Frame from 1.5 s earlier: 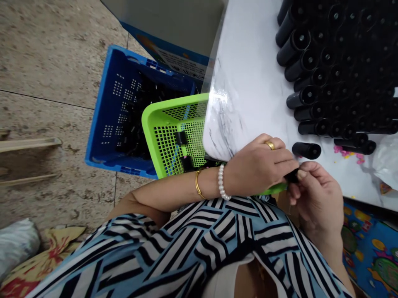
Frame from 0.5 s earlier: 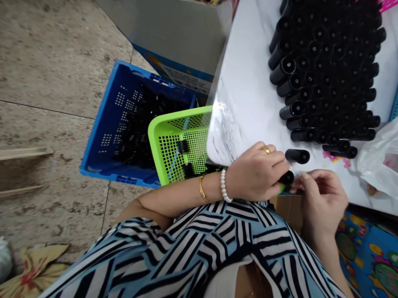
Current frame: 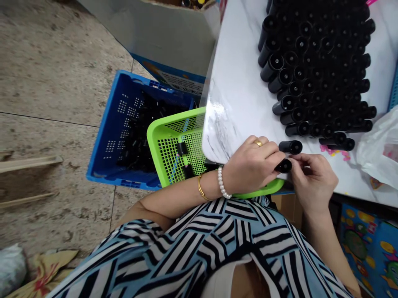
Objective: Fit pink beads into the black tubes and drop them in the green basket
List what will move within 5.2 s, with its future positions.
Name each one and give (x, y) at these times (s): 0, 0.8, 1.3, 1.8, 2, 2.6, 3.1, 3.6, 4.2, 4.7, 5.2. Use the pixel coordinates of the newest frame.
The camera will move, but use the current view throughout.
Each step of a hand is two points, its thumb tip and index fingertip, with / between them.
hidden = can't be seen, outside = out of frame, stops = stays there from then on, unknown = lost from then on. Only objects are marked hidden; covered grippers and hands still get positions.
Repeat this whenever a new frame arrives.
black tube: (283, 166) (283, 169) (284, 173) (272, 168) (274, 162) (268, 169) (277, 175) (281, 176) (277, 176) (277, 174) (279, 172)
left hand: (280, 168)/(280, 159) (284, 170)/(280, 161) (279, 173)/(282, 164) (285, 171)/(274, 161) (291, 169)/(282, 150) (271, 172)/(276, 161) (278, 178)/(280, 164) (280, 176)/(284, 165) (280, 176)/(281, 164) (279, 174)/(280, 165) (278, 175)/(276, 164)
right hand: (291, 160)/(292, 159) (284, 168)/(292, 170) (304, 162)/(311, 164) (287, 173)/(287, 166) (289, 170)/(287, 164) (278, 181)/(279, 168) (285, 175)/(287, 173) (279, 173)/(287, 172) (279, 169)/(285, 168) (279, 164)/(286, 169) (272, 180)/(282, 164)

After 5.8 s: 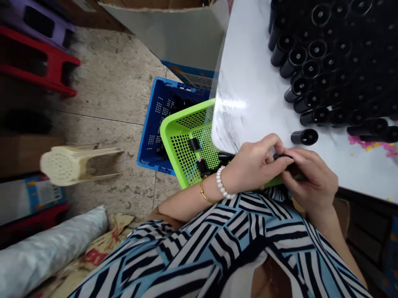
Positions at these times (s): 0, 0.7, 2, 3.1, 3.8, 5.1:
black tube: (283, 159) (282, 171) hidden hidden hidden hidden
black tube: (305, 137) (305, 137) (305, 137) (307, 151) (303, 163) hidden
black tube: (314, 117) (314, 117) (314, 117) (314, 117) (314, 117) (308, 137)
left hand: (295, 161)/(283, 157) (271, 157)/(256, 157) (307, 157)/(308, 136) (310, 156)/(306, 144) (302, 167)/(298, 157) (301, 141)/(314, 133)
right hand: (281, 168)/(283, 150) (276, 175)/(281, 159) (380, 156)/(381, 151) (312, 153)/(315, 152) (330, 157)/(332, 158) (325, 162)/(323, 159)

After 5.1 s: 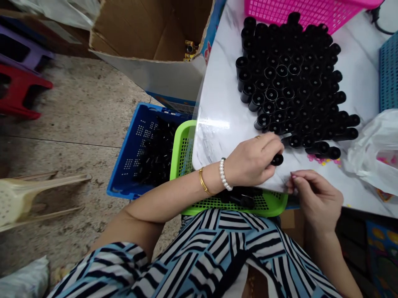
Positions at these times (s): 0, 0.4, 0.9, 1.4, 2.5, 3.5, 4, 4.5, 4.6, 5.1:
black tube: (275, 159) (277, 167) (280, 169) (275, 168) hidden hidden hidden hidden hidden hidden
black tube: (270, 131) (270, 131) (270, 131) (270, 131) (265, 129) (266, 158) (271, 163) (273, 165) (274, 165) (265, 163)
pink bead: (292, 175) (282, 166) (281, 167) (279, 168) hidden hidden hidden hidden hidden hidden
left hand: (272, 162)/(280, 156) (279, 170)/(275, 166) (277, 171)/(273, 169) (273, 168)/(271, 167) (264, 136)/(269, 123) (269, 164)/(273, 152) (271, 169)/(268, 162) (271, 169)/(267, 164) (273, 171)/(270, 163) (269, 161)/(263, 148)
right hand: (294, 179)/(292, 177) (282, 170)/(284, 166) (278, 162)/(290, 168) (282, 164)/(288, 167) (315, 184)/(325, 172) (280, 166)/(282, 166) (269, 163)/(274, 164) (274, 158)/(280, 159) (278, 160)/(284, 160) (279, 170)/(282, 167)

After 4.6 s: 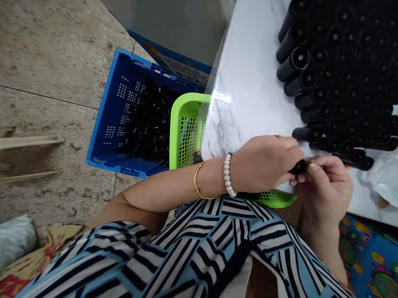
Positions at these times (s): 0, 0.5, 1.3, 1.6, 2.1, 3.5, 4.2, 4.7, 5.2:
black tube: (298, 167) (288, 163) (289, 149) (288, 160) (289, 163) (281, 176) hidden hidden hidden
black tube: (307, 134) (307, 134) (307, 134) (307, 134) (307, 134) (307, 134) (307, 134) (297, 174) (299, 177)
left hand: (296, 174)/(292, 163) (294, 162)/(285, 144) (285, 156)/(299, 147) (284, 166)/(295, 157) (285, 169)/(291, 158) (269, 180)/(281, 177) (296, 148)/(306, 115) (289, 177)/(296, 169) (293, 178)/(292, 170)
right hand: (308, 164)/(314, 165) (299, 172)/(300, 167) (295, 156)/(301, 137) (278, 185)/(285, 171) (295, 182)/(294, 181) (288, 175)/(293, 177) (316, 188)/(333, 179) (307, 192)/(307, 193) (303, 184)/(306, 181)

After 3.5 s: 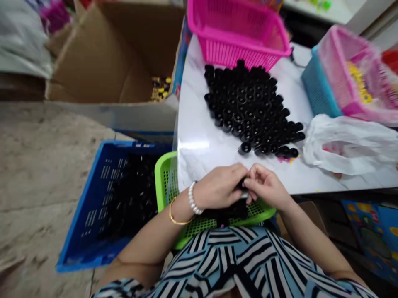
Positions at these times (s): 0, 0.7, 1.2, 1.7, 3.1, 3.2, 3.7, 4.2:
black tube: (245, 148) (245, 148) (256, 178) (259, 179) (242, 205) (240, 211) hidden hidden
left hand: (240, 191)/(248, 185) (249, 160)/(243, 138) (255, 183)/(258, 175) (258, 182)/(256, 177) (241, 210)/(255, 195) (252, 196)/(259, 171) (256, 165)/(259, 157) (258, 170)/(262, 162)
right hand: (245, 180)/(255, 181) (288, 184)/(291, 171) (271, 188)/(269, 189) (266, 184)/(263, 180) (300, 170)/(300, 169) (300, 169)/(299, 164) (271, 191)/(274, 176) (275, 182)/(275, 182)

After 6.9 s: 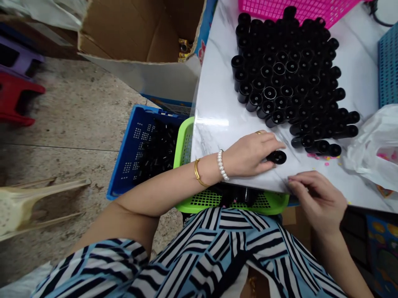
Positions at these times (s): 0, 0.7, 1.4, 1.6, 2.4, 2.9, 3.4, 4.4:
black tube: (277, 157) (281, 163) (279, 163) (280, 159) (275, 165) (259, 177) (243, 190) hidden
black tube: (303, 142) (303, 142) (303, 142) (303, 142) (303, 142) (303, 142) (297, 151) (300, 165)
left hand: (273, 160)/(283, 150) (276, 164)/(277, 160) (275, 165)/(275, 161) (272, 163)/(275, 160) (277, 188)/(288, 161) (279, 211)/(264, 196) (294, 152)/(295, 150) (293, 170)/(295, 164)
right hand: (289, 182)/(287, 180) (278, 153)/(289, 158) (277, 156)/(286, 156) (275, 156)/(284, 154) (308, 166)/(310, 156) (280, 189)/(291, 176) (277, 194)/(279, 194) (304, 169)/(305, 165)

